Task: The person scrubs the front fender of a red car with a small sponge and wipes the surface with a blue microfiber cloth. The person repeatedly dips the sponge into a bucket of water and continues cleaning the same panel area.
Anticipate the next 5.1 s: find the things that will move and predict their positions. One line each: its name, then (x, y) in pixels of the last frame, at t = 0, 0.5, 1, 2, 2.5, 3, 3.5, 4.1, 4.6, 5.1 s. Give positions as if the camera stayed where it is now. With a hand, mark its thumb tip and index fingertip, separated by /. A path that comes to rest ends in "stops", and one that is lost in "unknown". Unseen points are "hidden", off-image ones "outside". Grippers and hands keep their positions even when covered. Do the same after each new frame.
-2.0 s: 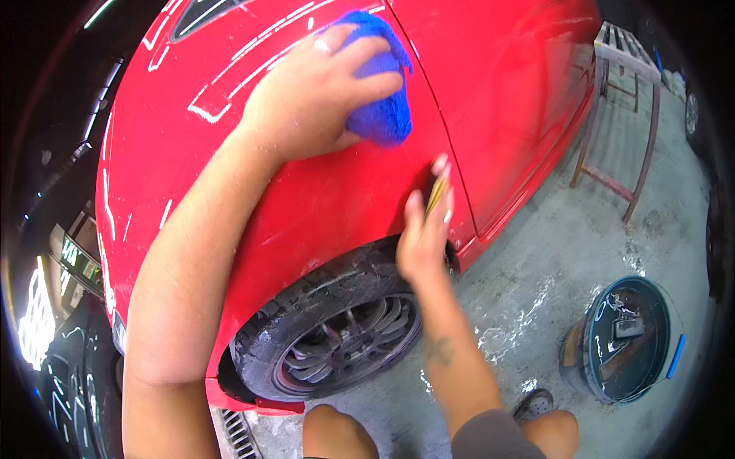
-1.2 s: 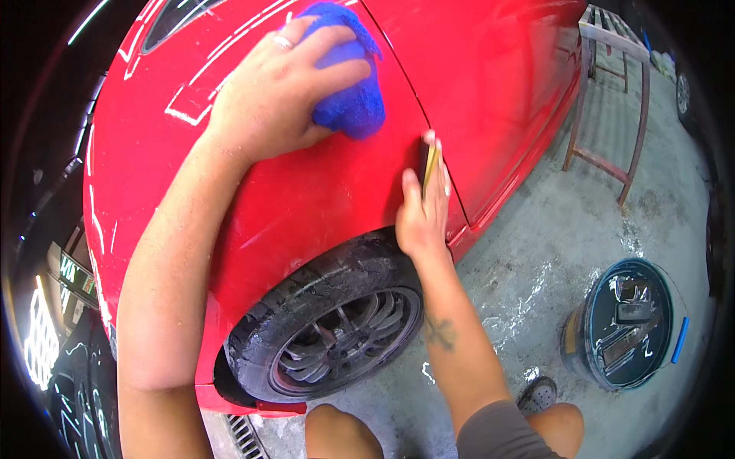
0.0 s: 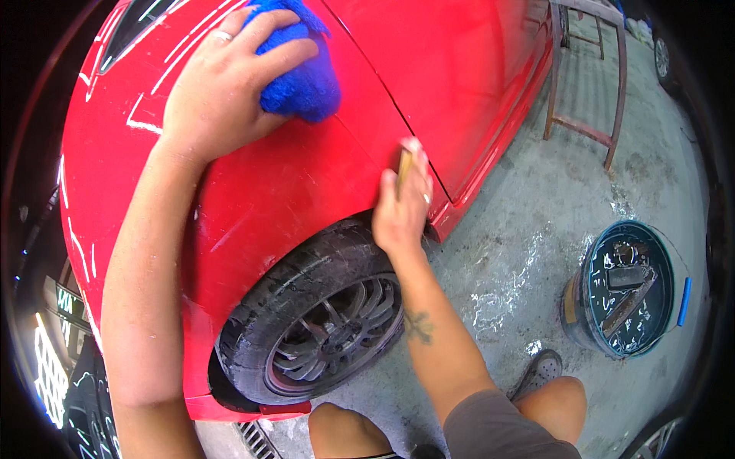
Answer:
blue microfiber cloth: (300, 69) (303, 66) (301, 68) (321, 63) (295, 73) (307, 68) (316, 66) (300, 66) (321, 66) (297, 73)
small yellow and black sponge: (404, 170) (458, 205) (386, 162) (429, 201) (338, 223) (396, 233) (378, 231) (344, 257) (424, 217) (379, 224)
left hand: (276, 97)/(312, 47) (281, 97)/(315, 46) (271, 102)/(312, 50) (295, 94)/(335, 46) (271, 98)/(305, 48) (288, 103)/(321, 46) (293, 93)/(331, 45) (281, 97)/(316, 48) (296, 99)/(330, 47) (277, 107)/(307, 52)
right hand: (392, 170)/(414, 146) (447, 203)/(453, 196) (380, 157)/(395, 134) (417, 202)/(428, 188) (333, 222)/(349, 181) (387, 226)/(398, 197) (373, 229)/(387, 195) (334, 250)/(344, 209) (412, 226)/(427, 200) (370, 221)/(385, 192)

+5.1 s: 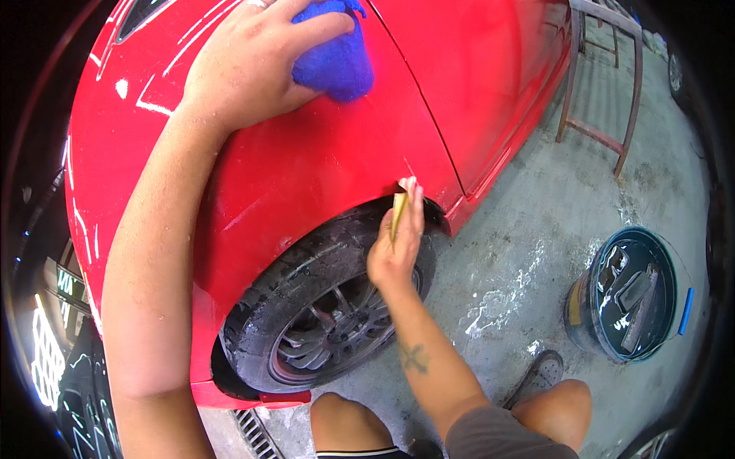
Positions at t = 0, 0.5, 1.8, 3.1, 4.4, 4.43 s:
small yellow and black sponge: (399, 213) (440, 204) (351, 192) (446, 213) (421, 207) (440, 208)
right hand: (389, 210)/(406, 181) (431, 200)/(445, 189) (359, 201)/(369, 150) (436, 210)/(448, 203) (412, 205)/(436, 185) (422, 206)/(442, 190)

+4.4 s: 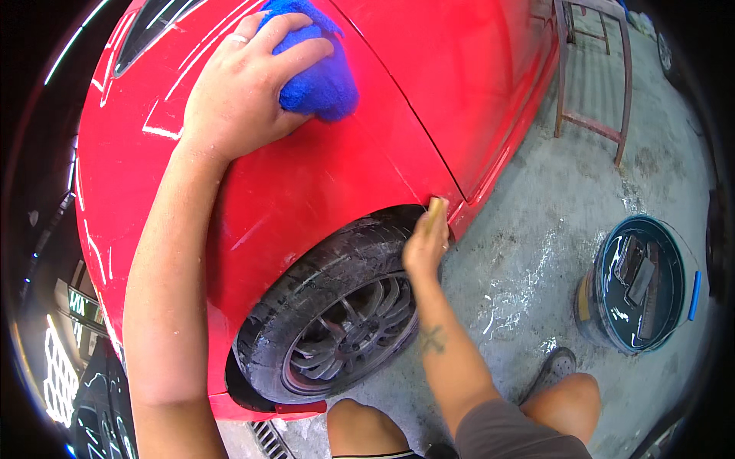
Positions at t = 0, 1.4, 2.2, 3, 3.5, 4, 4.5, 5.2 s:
blue microfiber cloth: (318, 69) (310, 74) (306, 77) (318, 73) (299, 74) (319, 67) (331, 68) (324, 70)
small yellow and black sponge: (434, 215) (461, 195) (418, 166) (402, 163) (409, 170) (447, 200) (429, 180) (435, 180)
left hand: (286, 99)/(323, 50) (286, 96)/(325, 46) (278, 98)/(318, 49) (298, 102)/(329, 51) (285, 108)/(318, 55) (294, 103)/(330, 50) (303, 104)/(340, 51) (298, 105)/(337, 50)
right hand: (416, 214)/(435, 196) (449, 200)/(459, 194) (413, 173)/(431, 158) (395, 172)/(415, 145) (398, 170)/(417, 148) (426, 191)/(444, 175) (406, 178)/(432, 152) (416, 176)/(439, 151)

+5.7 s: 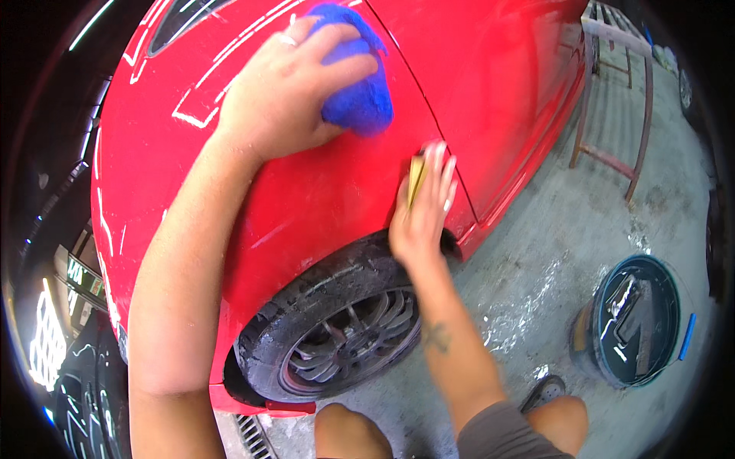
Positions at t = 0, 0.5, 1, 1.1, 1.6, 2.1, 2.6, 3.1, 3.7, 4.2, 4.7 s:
blue microfiber cloth: (356, 80) (370, 80) (359, 83) (369, 82) (357, 79) (365, 80) (368, 83) (357, 82) (372, 82) (364, 86) (352, 83)
small yellow and black sponge: (416, 179) (456, 180) (407, 221) (405, 225) (434, 163) (468, 226) (469, 229) (474, 228) (467, 227) (392, 223) (355, 240)
right hand: (404, 191)/(432, 156) (434, 180)/(457, 150) (398, 207)/(425, 170) (400, 205)/(428, 167) (406, 182)/(430, 147) (452, 216)/(464, 201) (456, 216)/(465, 205) (464, 225)/(474, 220) (447, 223)/(464, 211) (391, 220)/(417, 191) (364, 240)/(389, 200)

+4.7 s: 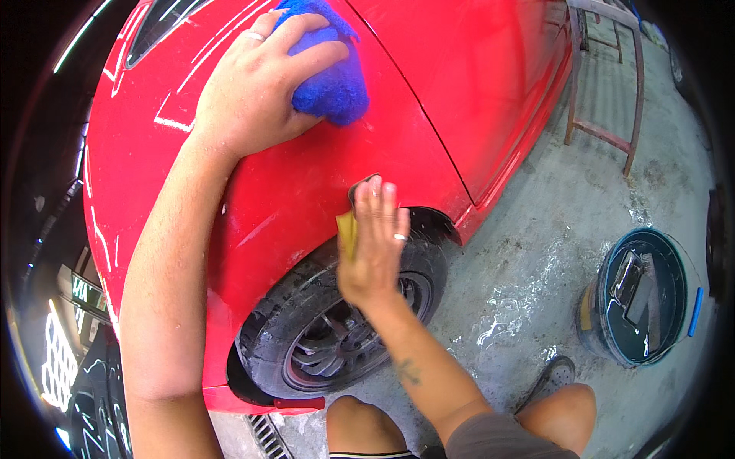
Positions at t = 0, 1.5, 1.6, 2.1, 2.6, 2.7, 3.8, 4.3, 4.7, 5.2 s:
blue microfiber cloth: (328, 71) (336, 72) (344, 71) (336, 73) (339, 71) (339, 71) (338, 76) (337, 72) (336, 70) (345, 69)
small yellow and black sponge: (348, 231) (428, 227) (454, 224) (470, 223) (431, 222) (457, 217) (461, 228) (477, 209) (460, 207) (434, 174)
left hand: (306, 100)/(343, 53) (311, 95)/(353, 48) (318, 94)/(360, 48) (312, 97)/(352, 49) (309, 94)/(350, 48) (311, 95)/(353, 49) (309, 94)/(352, 48) (310, 95)/(351, 48) (303, 95)/(346, 46) (315, 96)/(355, 48)
right hand: (357, 230)/(379, 187) (405, 229)/(431, 205) (428, 226)/(451, 211) (456, 221)/(462, 215) (418, 222)/(441, 199) (445, 215)/(463, 209) (452, 222)/(465, 211) (467, 208)/(474, 203) (444, 205)/(460, 190) (425, 179)/(446, 160)

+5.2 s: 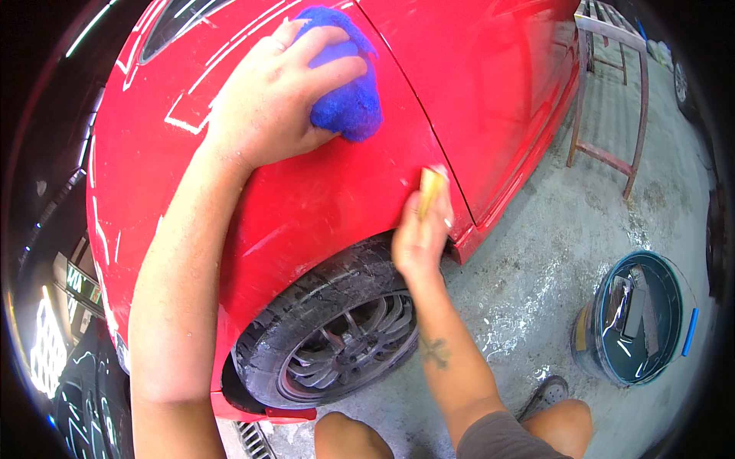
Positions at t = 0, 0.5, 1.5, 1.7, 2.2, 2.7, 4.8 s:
blue microfiber cloth: (345, 85) (327, 84) (352, 82) (330, 86) stops
small yellow and black sponge: (430, 190) (425, 182) (436, 189) (391, 205) (411, 170) (396, 214) (377, 219)
right hand: (420, 196)/(442, 177) (416, 189)/(435, 170) (414, 188)/(438, 158) (375, 202)/(408, 163) (387, 184)/(417, 147) (381, 204)/(412, 163) (372, 224)/(401, 189)

